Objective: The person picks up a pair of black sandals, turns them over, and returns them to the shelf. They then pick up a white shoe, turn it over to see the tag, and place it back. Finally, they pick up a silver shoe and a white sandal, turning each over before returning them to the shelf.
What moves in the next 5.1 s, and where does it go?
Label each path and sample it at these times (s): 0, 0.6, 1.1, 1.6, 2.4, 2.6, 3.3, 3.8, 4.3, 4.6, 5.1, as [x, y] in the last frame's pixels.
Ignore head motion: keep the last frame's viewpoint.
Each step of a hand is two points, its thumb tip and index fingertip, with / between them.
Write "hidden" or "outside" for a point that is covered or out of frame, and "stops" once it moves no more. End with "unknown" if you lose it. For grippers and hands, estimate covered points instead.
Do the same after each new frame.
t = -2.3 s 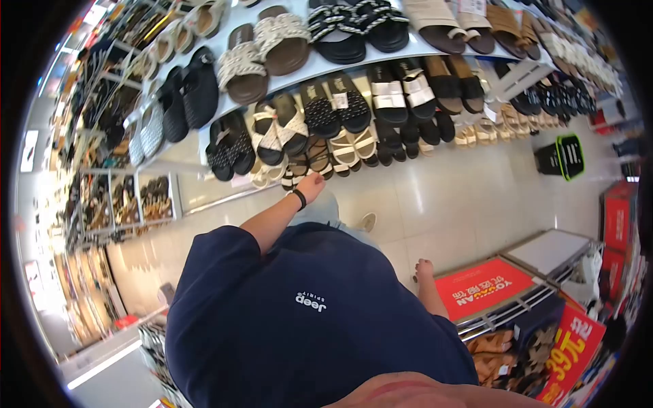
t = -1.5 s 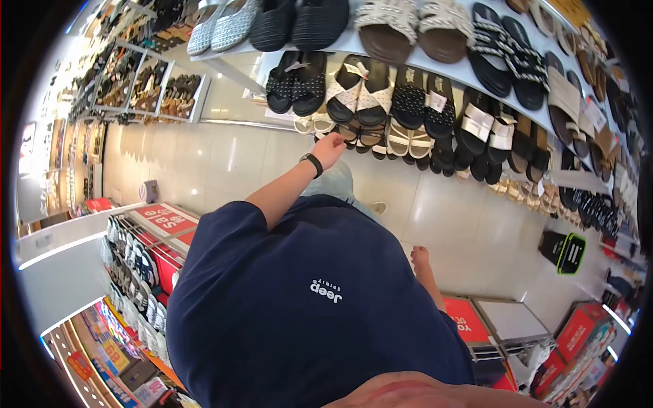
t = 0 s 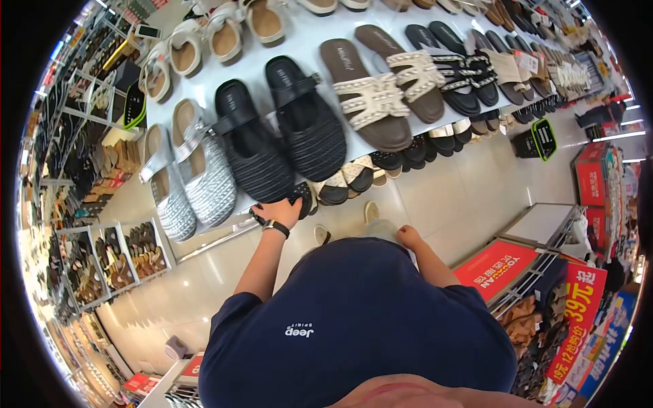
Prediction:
silver woven mule with price tag: [202, 163] [202, 163] [202, 163] [202, 163] [202, 163] [202, 163] [202, 163] [200, 163] [195, 160] [195, 172] [172, 205]
silver woven mule: [166, 184] [166, 184] [166, 184] [166, 184] [166, 184] [166, 184] [154, 177] [154, 168] [155, 162] [155, 170] [126, 196]
left hand: [299, 200]/[282, 186] [298, 195]/[282, 187] [300, 195]/[281, 185] [299, 201]/[280, 182] [187, 237]/[157, 220] [188, 226]/[163, 202] [193, 207]/[173, 195] [191, 175]/[183, 184] [179, 178]/[179, 174] [177, 193]/[176, 190] [154, 252]/[151, 240]
right hand: [398, 232]/[399, 233] [435, 196]/[436, 197] [429, 199]/[430, 200] [419, 188]/[420, 190] [371, 229]/[373, 228] [366, 232]/[367, 229] [381, 247]/[383, 246] [394, 228]/[394, 227] [416, 227]/[415, 226] [424, 232]/[424, 231] [393, 219]/[392, 220]

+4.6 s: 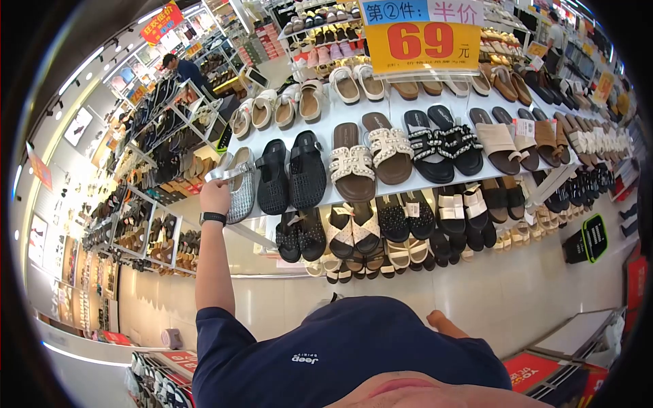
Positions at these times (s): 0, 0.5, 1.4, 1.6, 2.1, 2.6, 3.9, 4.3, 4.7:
silver woven mule with price tag: [241, 185] [218, 192] [232, 183] [240, 183] [234, 184] [231, 177] [254, 271] [292, 261] [287, 249]
silver woven mule: [219, 173] [201, 171] [217, 167] [223, 169] [216, 177] [215, 184] [219, 188] stops
left hand: [223, 186]/[224, 186] [195, 203]/[197, 198] [209, 185]/[212, 183] [220, 185]/[222, 183] [226, 196]/[223, 197] [228, 200]/[222, 195] [203, 278]/[210, 270] [230, 239]/[251, 242] [223, 246]/[267, 241]
right hand: [428, 317]/[430, 318] [396, 294]/[396, 295] [317, 288]/[319, 289] [331, 284]/[332, 286] [337, 283]/[336, 283] [338, 282]/[340, 282] [276, 296]/[285, 235] [320, 276]/[320, 242] [316, 273]/[316, 246]

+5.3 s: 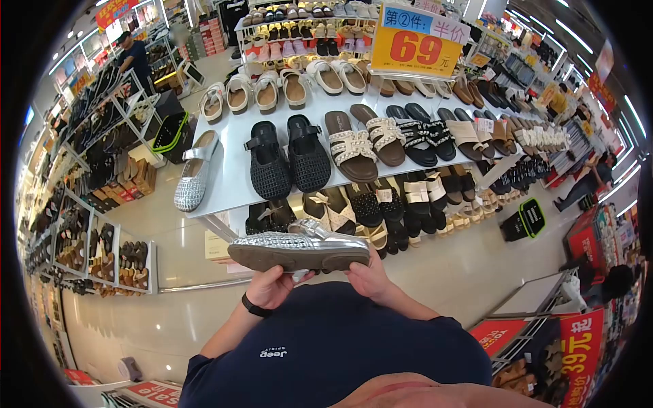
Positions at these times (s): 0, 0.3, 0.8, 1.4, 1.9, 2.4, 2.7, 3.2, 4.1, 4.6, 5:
silver woven mule with price tag: [299, 250] [276, 246] [288, 253] [290, 249] [290, 247] [284, 249] [286, 250] [287, 254] [291, 257] [301, 254] [297, 259]
left hand: [279, 266]/[293, 241] [248, 265]/[268, 242] [271, 266]/[284, 247] [273, 265]/[286, 246] [273, 261]/[284, 242] [268, 265]/[278, 242] [270, 267]/[282, 247] [271, 268]/[283, 248] [275, 275]/[287, 253] stops
right hand: [347, 265]/[345, 238] [454, 209]/[435, 196] [486, 399]/[511, 390] outside outside outside outside outside outside outside outside

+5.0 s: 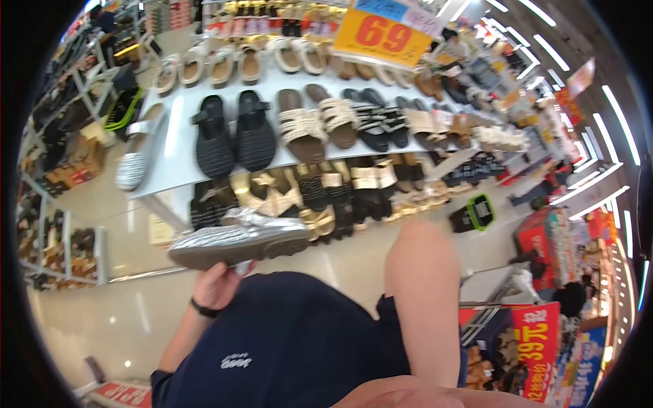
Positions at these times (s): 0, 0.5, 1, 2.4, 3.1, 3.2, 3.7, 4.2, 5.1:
silver woven mule with price tag: [240, 243] [219, 239] [199, 276] [264, 228] [278, 233] [282, 233] [289, 230] [333, 224] [251, 187]
left hand: [220, 263]/[233, 239] [207, 267]/[211, 234] [195, 286]/[178, 265] [225, 241]/[220, 216] [270, 242]/[265, 232] [269, 241]/[265, 232] [276, 236]/[273, 232] [310, 235]/[310, 227] [267, 252]/[247, 221]
right hand: outside outside [392, 318]/[387, 274] [271, 245]/[277, 204] [290, 223]/[269, 225] [288, 223]/[268, 225] [290, 215]/[262, 210] [339, 219]/[324, 208] [316, 235]/[317, 206]

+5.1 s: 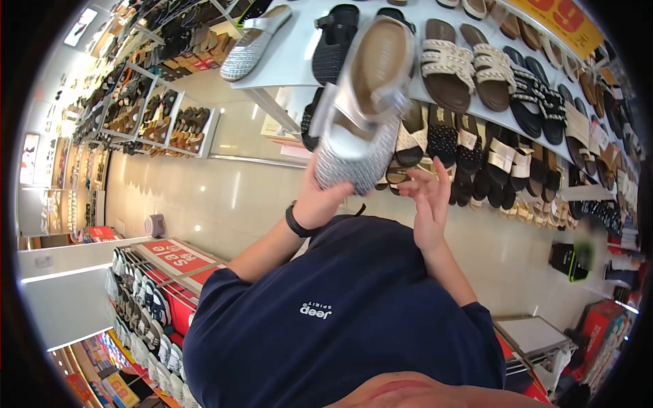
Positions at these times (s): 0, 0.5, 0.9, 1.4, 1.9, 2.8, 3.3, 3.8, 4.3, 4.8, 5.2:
silver woven mule with price tag: [364, 107] [275, 58] [277, 48] [279, 48] [285, 45] [293, 47] stops
left hand: [351, 186]/[344, 143] [257, 91]/[268, 83] [255, 92]/[262, 96] [213, 74]/[225, 82] [219, 69]/[226, 61] [294, 147]/[294, 152] [387, 188]/[385, 189] [454, 210]/[450, 211] [489, 204]/[486, 199] [497, 175]/[493, 170] [500, 173]/[495, 170]
right hand: [419, 193]/[436, 160] [326, 161]/[323, 156] [279, 95]/[271, 99] [270, 81]/[263, 94] [283, 74]/[274, 88] [346, 160]/[337, 164] [436, 240]/[424, 241] [476, 270]/[468, 270] [512, 254]/[507, 253] [528, 206]/[520, 204] [542, 186]/[527, 183]

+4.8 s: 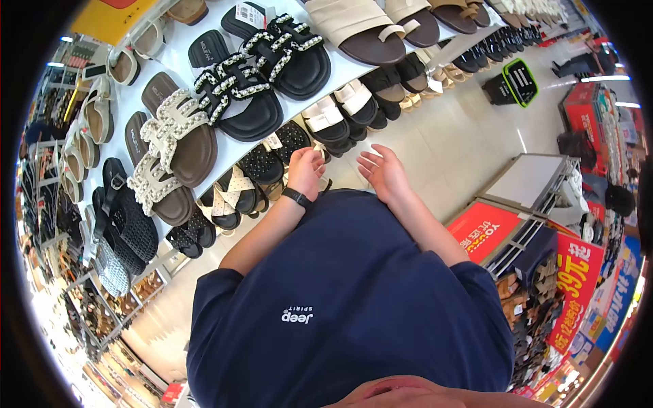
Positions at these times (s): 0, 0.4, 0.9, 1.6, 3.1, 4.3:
white-strap sandal with black sole: [355, 100] [356, 98] [349, 97] [360, 105] [310, 187] [300, 189]
left hand: [316, 154]/[312, 149] [318, 148]/[314, 146] [338, 188]/[334, 189] [305, 194]/[304, 194] [292, 219]/[297, 182] [290, 209]/[283, 194]
right hand: [379, 147]/[372, 147] [384, 103]/[370, 110] [372, 88]/[355, 92] [393, 118]/[374, 113] [360, 176]/[361, 170] [345, 199]/[346, 198]

